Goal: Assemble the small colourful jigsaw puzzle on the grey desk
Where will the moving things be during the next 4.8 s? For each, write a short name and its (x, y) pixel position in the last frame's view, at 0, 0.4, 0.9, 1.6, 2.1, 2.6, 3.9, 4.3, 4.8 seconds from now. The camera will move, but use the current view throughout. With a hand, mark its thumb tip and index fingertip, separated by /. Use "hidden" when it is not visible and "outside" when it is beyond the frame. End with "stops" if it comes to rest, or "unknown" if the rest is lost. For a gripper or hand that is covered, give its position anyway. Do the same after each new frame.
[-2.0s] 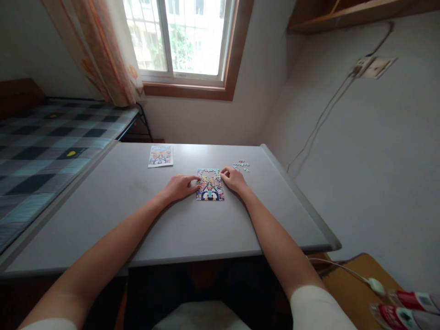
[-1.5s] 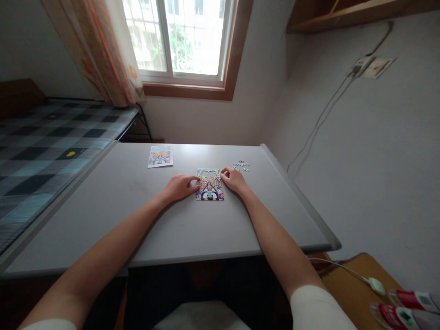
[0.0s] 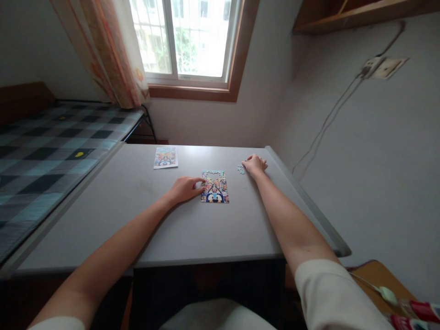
small multicoloured jigsaw piece: (244, 163) (224, 163) (222, 168) (215, 177) (214, 179) (214, 179) (215, 179) (215, 179) hidden
right hand: (244, 163)/(247, 161) (223, 161)/(223, 160) (221, 168)/(220, 168) (215, 177)/(213, 177) (214, 180)/(211, 179) (214, 178)/(212, 177) (215, 178)/(217, 178) (217, 175)/(219, 176) (224, 172)/(224, 174)

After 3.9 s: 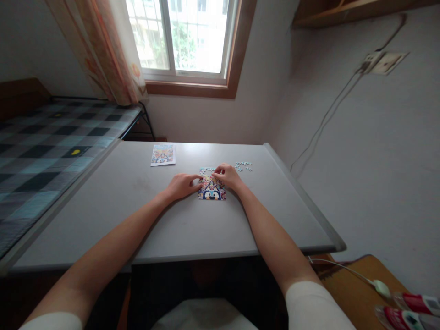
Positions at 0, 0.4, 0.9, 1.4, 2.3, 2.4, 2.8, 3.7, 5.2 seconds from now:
right hand: (213, 175)/(215, 175) (215, 172)/(216, 173) (222, 169)/(222, 171) (221, 170)/(221, 171) (221, 170)/(221, 171) (221, 170)/(221, 171) (221, 170)/(221, 171) (255, 166)/(253, 162) (253, 167)/(252, 166)

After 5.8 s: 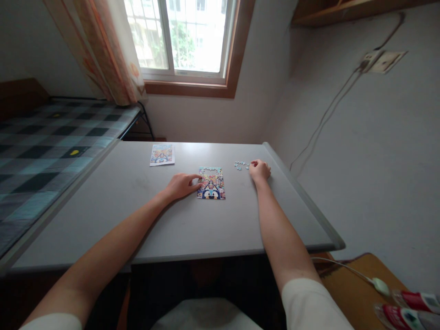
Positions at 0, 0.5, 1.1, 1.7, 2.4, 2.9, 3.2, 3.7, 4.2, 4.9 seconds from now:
small pale blue jigsaw piece: (245, 165) (245, 165) (242, 164) (242, 162) (222, 161) (218, 164) (212, 169) (209, 173) stops
right hand: (253, 166)/(251, 164) (246, 165)/(246, 162) (242, 165)/(243, 163) (243, 164)/(242, 159) (222, 161)/(222, 159) (218, 164)/(218, 162) (212, 168)/(212, 168) (208, 173)/(208, 173) stops

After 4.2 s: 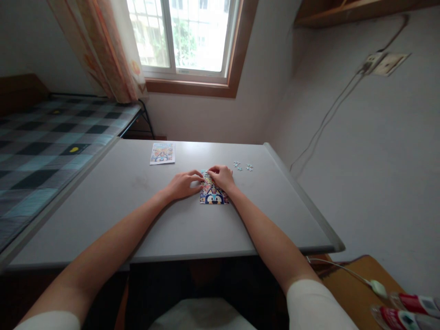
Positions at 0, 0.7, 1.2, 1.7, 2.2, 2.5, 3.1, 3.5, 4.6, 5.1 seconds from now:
small pale blue jigsaw piece: hidden hidden hidden hidden (236, 165) (235, 165) (231, 163) (230, 162) (214, 171) (212, 172)
right hand: (209, 171)/(208, 173) (210, 172)/(209, 173) (209, 173)/(207, 174) (222, 164)/(220, 166) (236, 165)/(239, 167) (236, 166)/(239, 166) (232, 164)/(232, 163) (231, 160)/(231, 160) (214, 171)/(211, 171) (213, 172)/(210, 172)

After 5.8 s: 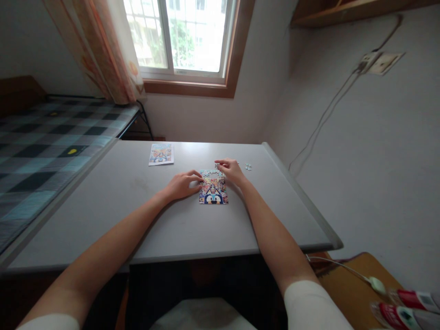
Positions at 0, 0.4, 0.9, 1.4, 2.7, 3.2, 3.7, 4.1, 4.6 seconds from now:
small pale blue jigsaw piece: (217, 165) (215, 169) (210, 172) (213, 173) (244, 165) (247, 168) hidden hidden hidden
small pale blue jigsaw piece: (238, 168) (238, 168) (238, 168) (238, 168) (238, 168) (238, 168) (238, 168) (226, 166) (213, 172)
right hand: (217, 166)/(213, 163) (215, 169)/(213, 168) (212, 171)/(211, 172) (213, 173)/(211, 173) (245, 164)/(246, 163) (246, 168)/(248, 167) (239, 171)/(240, 169) (227, 166)/(227, 165) (213, 172)/(211, 173)

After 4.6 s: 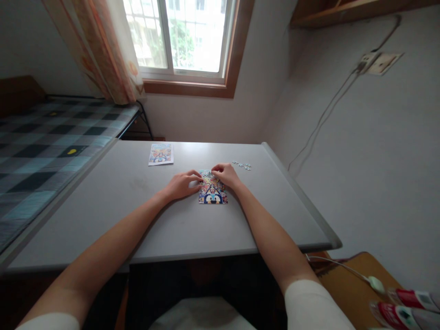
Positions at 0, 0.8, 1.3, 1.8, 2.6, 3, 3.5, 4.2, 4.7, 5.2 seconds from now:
small pale blue jigsaw piece: (212, 172) (222, 165) (234, 168) (234, 168) (234, 168) (234, 168) (234, 168) (234, 168) (234, 168) hidden
small blue-green jigsaw piece: (247, 168) (247, 168) (247, 168) (246, 168) (245, 166) (215, 169) (212, 172) stops
right hand: (213, 172)/(211, 172) (223, 164)/(222, 165) (244, 164)/(244, 164) (245, 171)/(245, 169) (245, 167)/(245, 166) (216, 170)/(213, 170) (214, 173)/(210, 173) (213, 172)/(210, 173) (212, 175)/(209, 175) (218, 173)/(213, 173)

